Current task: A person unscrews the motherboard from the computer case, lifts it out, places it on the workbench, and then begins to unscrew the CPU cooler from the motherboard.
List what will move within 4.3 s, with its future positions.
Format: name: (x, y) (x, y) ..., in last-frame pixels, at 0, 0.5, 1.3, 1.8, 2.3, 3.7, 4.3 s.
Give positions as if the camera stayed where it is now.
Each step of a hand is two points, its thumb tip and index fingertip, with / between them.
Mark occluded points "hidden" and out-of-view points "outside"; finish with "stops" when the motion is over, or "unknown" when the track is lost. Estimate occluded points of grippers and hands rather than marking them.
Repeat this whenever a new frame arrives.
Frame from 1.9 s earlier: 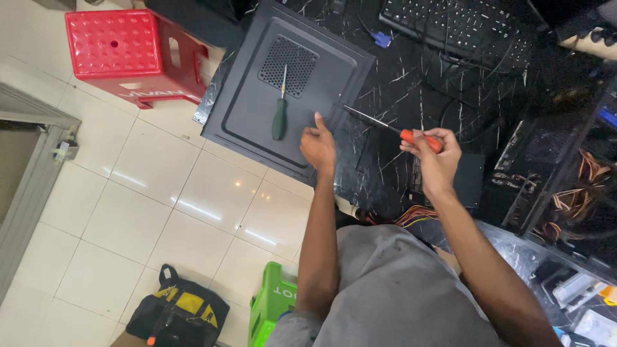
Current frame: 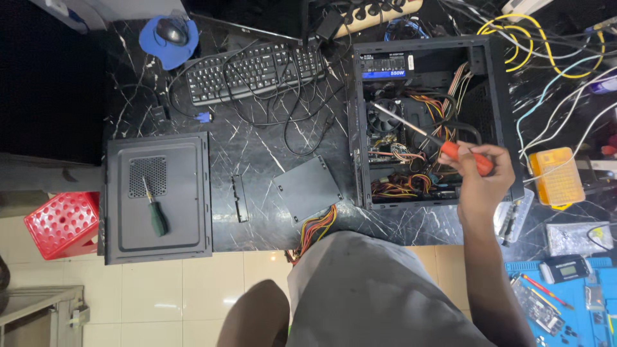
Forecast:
orange-handled screwdriver: (443, 146) (460, 142) (497, 141) (487, 140) (478, 137) (465, 144) (470, 145)
right hand: (464, 148)/(475, 152) (479, 145)/(491, 152) (505, 137)/(518, 136) (488, 137)/(498, 137) (483, 134)/(490, 135) (461, 145)/(467, 147) (470, 145)/(474, 148)

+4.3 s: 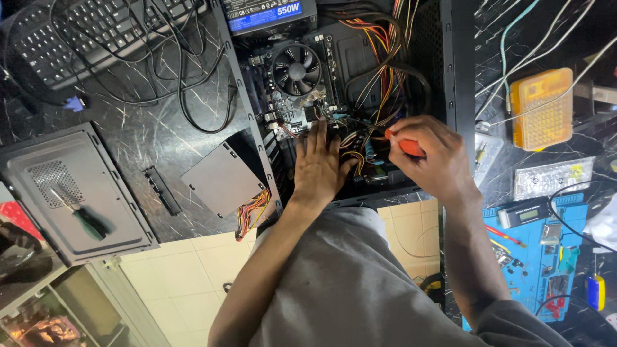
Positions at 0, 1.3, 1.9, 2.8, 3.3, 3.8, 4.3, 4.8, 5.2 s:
orange-handled screwdriver: (391, 135) (395, 125) (396, 122) (385, 39) (370, 39) (366, 41) (344, 5) outside outside
left hand: (356, 162)/(337, 138) (366, 157)/(346, 146) (363, 150)/(342, 144) (372, 130)/(354, 101) (373, 132)/(356, 104) (373, 132)/(356, 107) (371, 132)/(354, 114) stops
right hand: (392, 134)/(395, 142) (399, 119)/(402, 132) (398, 115)/(402, 128) (385, 43)/(398, 35) (372, 40)/(381, 37) (367, 41)/(376, 40) (308, 10)/outside outside (322, 8)/outside

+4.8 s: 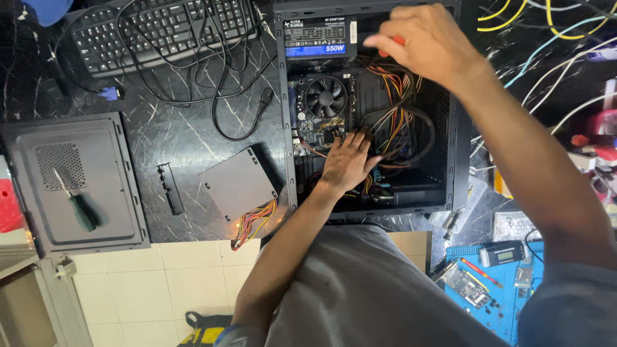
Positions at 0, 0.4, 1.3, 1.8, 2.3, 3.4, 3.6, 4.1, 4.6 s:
orange-handled screwdriver: (393, 41) (379, 45) (376, 46) (381, 57) (385, 43) (391, 41) (383, 41) (386, 46) (379, 44)
right hand: (369, 44)/(378, 41) (365, 51)/(368, 43) (361, 56)/(378, 39) (380, 62)/(370, 36) (366, 48)/(376, 35) (376, 50)/(378, 40) (367, 50)/(381, 43) (380, 53)/(378, 38) (370, 53)/(380, 39)

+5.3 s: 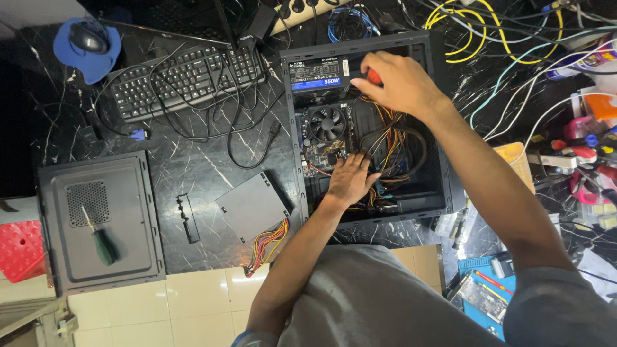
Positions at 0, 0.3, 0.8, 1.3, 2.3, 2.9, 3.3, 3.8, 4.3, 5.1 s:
orange-handled screwdriver: (372, 77) (374, 86) (400, 84) (438, 104) (413, 110) (412, 111) (412, 111) (412, 112) (415, 112) (417, 128)
left hand: (380, 173)/(368, 157) (380, 173)/(368, 157) (381, 174)/(369, 158) (374, 140)/(368, 133) (358, 115)/(356, 113) (355, 116)/(356, 114) (358, 116)/(358, 114) (355, 114)/(355, 108) (357, 115)/(359, 108) (368, 164)/(363, 167)
right hand: (360, 84)/(367, 71) (376, 95)/(371, 78) (393, 89)/(399, 83) (448, 99)/(461, 98) (422, 107)/(431, 111) (421, 111)/(429, 115) (420, 111)/(428, 115) (418, 111)/(426, 115) (421, 111)/(429, 115) (415, 124)/(425, 124)

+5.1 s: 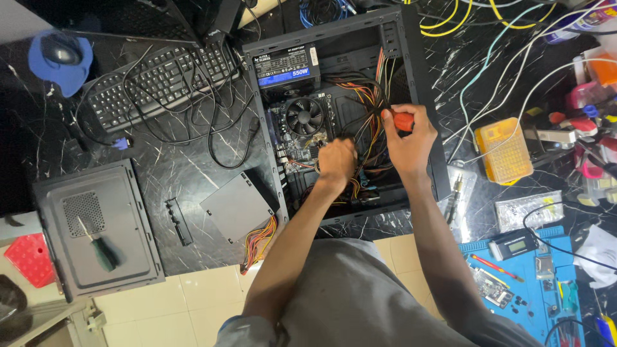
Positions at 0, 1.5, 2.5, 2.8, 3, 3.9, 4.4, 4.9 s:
orange-handled screwdriver: (389, 117) (398, 104) (365, 92) (305, 86) (294, 86) (281, 93) (266, 85) (270, 78)
left hand: (351, 155)/(347, 158) (365, 170)/(364, 158) (338, 145)/(312, 127) (332, 148)/(301, 125) stops
right hand: (388, 112)/(397, 111) (401, 102)/(405, 102) (369, 90)/(382, 84) (302, 89)/(308, 78) (291, 89)/(295, 78) (278, 99)/(278, 90) (244, 93)/(270, 80) (263, 86)/(266, 78)

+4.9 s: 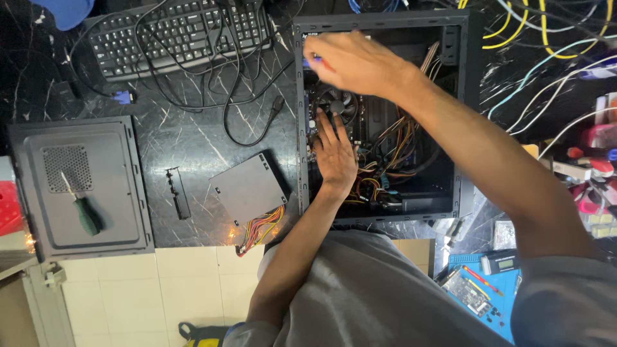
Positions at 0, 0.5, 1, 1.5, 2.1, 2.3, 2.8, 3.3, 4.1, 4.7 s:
orange-handled screwdriver: (325, 65) (330, 76) (316, 65) (316, 69) (320, 75) (323, 72) (321, 72) (314, 70) (319, 77) (322, 72)
right hand: (316, 72)/(320, 63) (312, 84)/(313, 56) (311, 57)/(314, 51) (307, 65)/(309, 59) (309, 82)/(311, 59) (297, 79)/(321, 52) (296, 73)/(325, 51) (305, 77)/(313, 66) (314, 78)/(317, 68) (302, 71)/(321, 61)

